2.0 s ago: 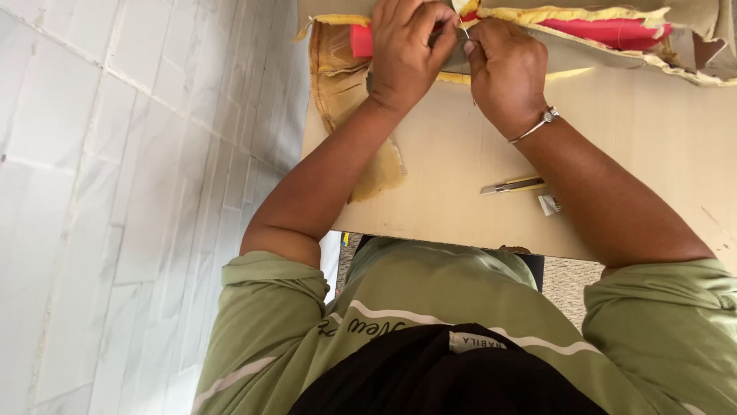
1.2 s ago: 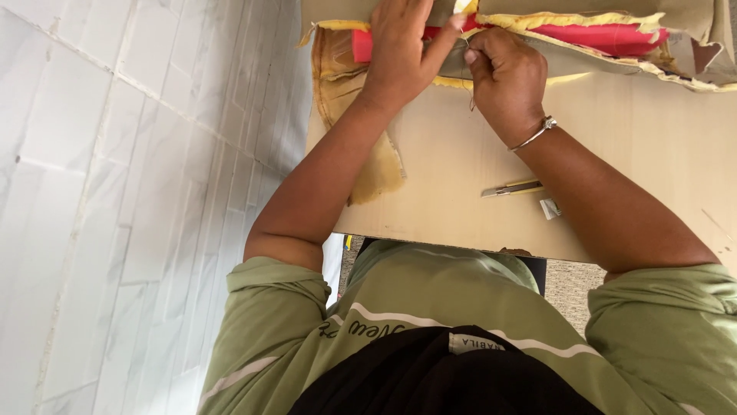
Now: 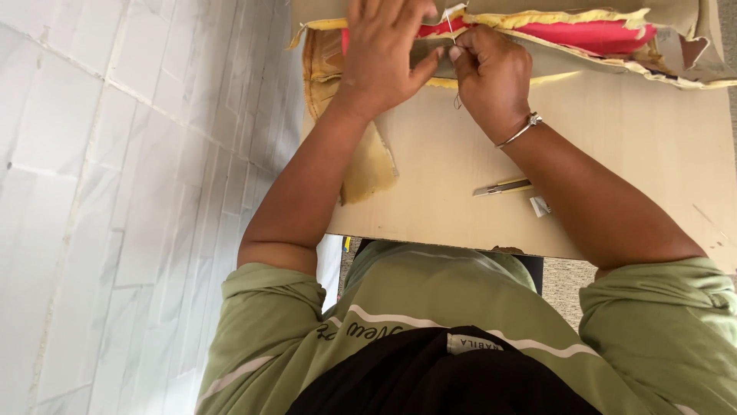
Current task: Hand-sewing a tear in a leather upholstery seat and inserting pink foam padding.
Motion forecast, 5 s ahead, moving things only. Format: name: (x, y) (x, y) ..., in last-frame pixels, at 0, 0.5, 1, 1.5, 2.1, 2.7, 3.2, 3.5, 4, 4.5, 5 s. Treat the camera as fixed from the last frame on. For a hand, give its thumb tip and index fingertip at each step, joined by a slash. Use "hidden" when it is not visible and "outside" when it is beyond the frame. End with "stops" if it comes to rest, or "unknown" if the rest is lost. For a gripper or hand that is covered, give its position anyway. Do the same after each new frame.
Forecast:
beige leather seat cover: (515, 32) (510, 35) (506, 36) (504, 38) stops
sewing needle with thread: (451, 32) (454, 45) (453, 41) (452, 38) (455, 55) (456, 48) (454, 52) (451, 50) (448, 35) (453, 46) (448, 42)
left hand: (440, 48)/(425, 23) (439, 40)/(433, 27) (438, 29)/(436, 28) (430, 25)/(434, 35) (425, 28)/(431, 42) (436, 36)/(433, 22) (435, 29)/(432, 26) (429, 29)/(428, 30) (433, 29)/(431, 35) (435, 44)/(434, 30) (433, 31)/(432, 34)
right hand: (460, 49)/(464, 58) (462, 65)/(460, 56) (464, 57)/(465, 69) (458, 44)/(459, 49) (446, 96)/outside (471, 69)/(466, 65) (464, 68)/(458, 63) (462, 65)/(457, 67) (461, 53)/(457, 57) (462, 69)/(469, 71) (458, 61)/(455, 78)

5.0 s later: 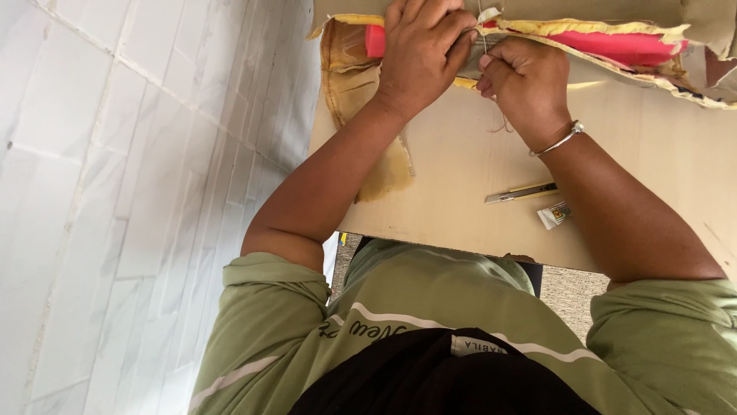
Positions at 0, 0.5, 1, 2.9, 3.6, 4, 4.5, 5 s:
sewing needle with thread: (484, 41) (480, 27) (480, 11) (480, 11) (473, 17) (475, 14) (479, 29) (482, 31)
right hand: (486, 61)/(482, 79) (486, 47)/(481, 62) (493, 51)/(512, 57) (508, 1)/(514, 6) (486, 13)/(481, 17) (484, 11)/(485, 18) (513, 16)/(531, 29) (492, 54)/(506, 64)

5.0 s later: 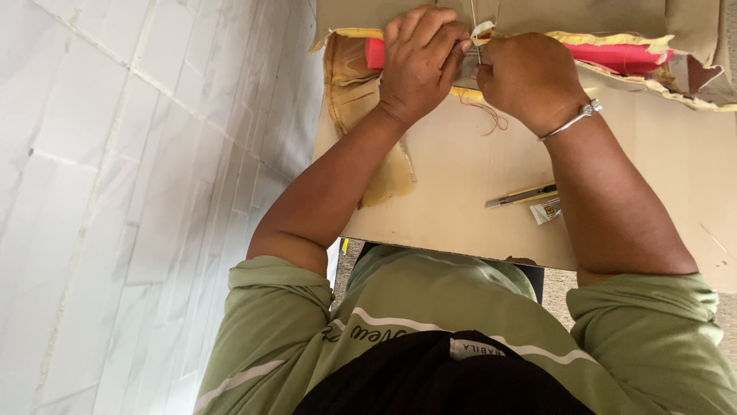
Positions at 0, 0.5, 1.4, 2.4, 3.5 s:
sewing needle with thread: (478, 44) (472, 25) (472, 28) (477, 31) (474, 36)
right hand: (489, 66)/(502, 75) (477, 48)/(490, 60) (478, 34)/(479, 28) (487, 12)/(485, 22) (482, 9)/(480, 20)

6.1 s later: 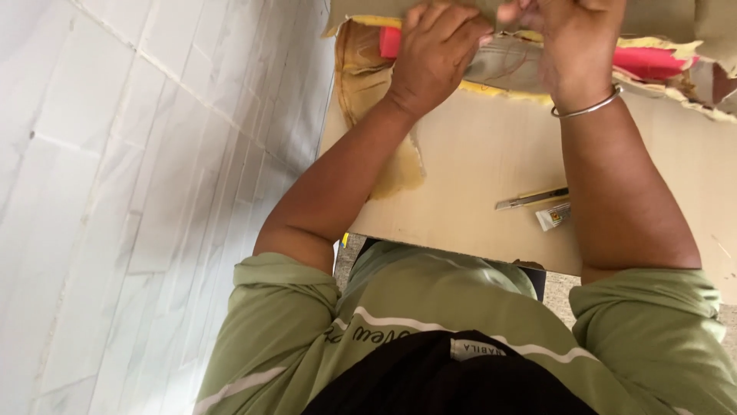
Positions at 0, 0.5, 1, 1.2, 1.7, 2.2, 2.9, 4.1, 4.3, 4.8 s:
beige leather seat cover: (548, 46) (544, 48) (556, 47) (553, 45) (540, 46) (539, 43) (544, 41) (527, 44) stops
sewing needle with thread: (516, 12) hidden hidden hidden hidden hidden hidden (502, 7) (507, 16) (485, 32)
left hand: (483, 26)/(487, 26) (481, 21)/(478, 28) (485, 16)/(481, 29) (479, 22)/(480, 28) (477, 21)/(477, 24) (481, 21)/(478, 24) (474, 40)/(480, 25) (449, 35)/(443, 41) (446, 41)/(447, 43) (446, 35)/(445, 44)

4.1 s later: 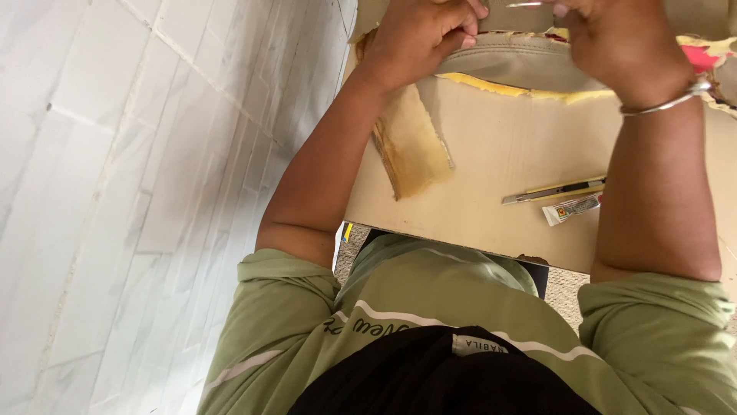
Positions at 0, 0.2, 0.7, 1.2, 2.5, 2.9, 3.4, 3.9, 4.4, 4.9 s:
sewing needle with thread: (526, 5) (532, 14) (508, 30) (509, 32) (494, 45) (492, 39) (491, 29) (491, 26) (494, 40) (491, 34)
left hand: (473, 32)/(467, 38) (469, 38)/(471, 40) (470, 31)/(468, 41) (472, 27)/(471, 41) (478, 34)/(476, 43) (454, 21)/(422, 27) outside/(455, 0) outside/(454, 11) (449, 20)/(457, 10) outside/(450, 16)
right hand: (573, 13)/(558, 19) (566, 17)/(537, 7) (561, 31)/(527, 24) (557, 40)/(528, 31) (521, 68)/(509, 60) (523, 63)/(507, 54) (530, 61)/(515, 41) (516, 46)/(506, 42) (535, 71)/(527, 40) (535, 79)/(523, 60)

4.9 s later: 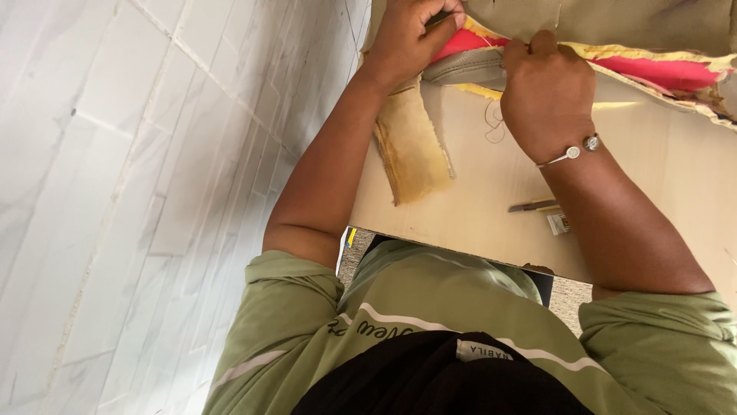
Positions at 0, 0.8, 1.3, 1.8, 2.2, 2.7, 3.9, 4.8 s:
right hand: (538, 90)/(526, 71) (519, 75)/(511, 56) (512, 81)/(509, 55) (511, 83)/(508, 47) (518, 79)/(510, 54) (522, 73)/(511, 52) (519, 77)/(510, 52) (514, 72)/(510, 48)

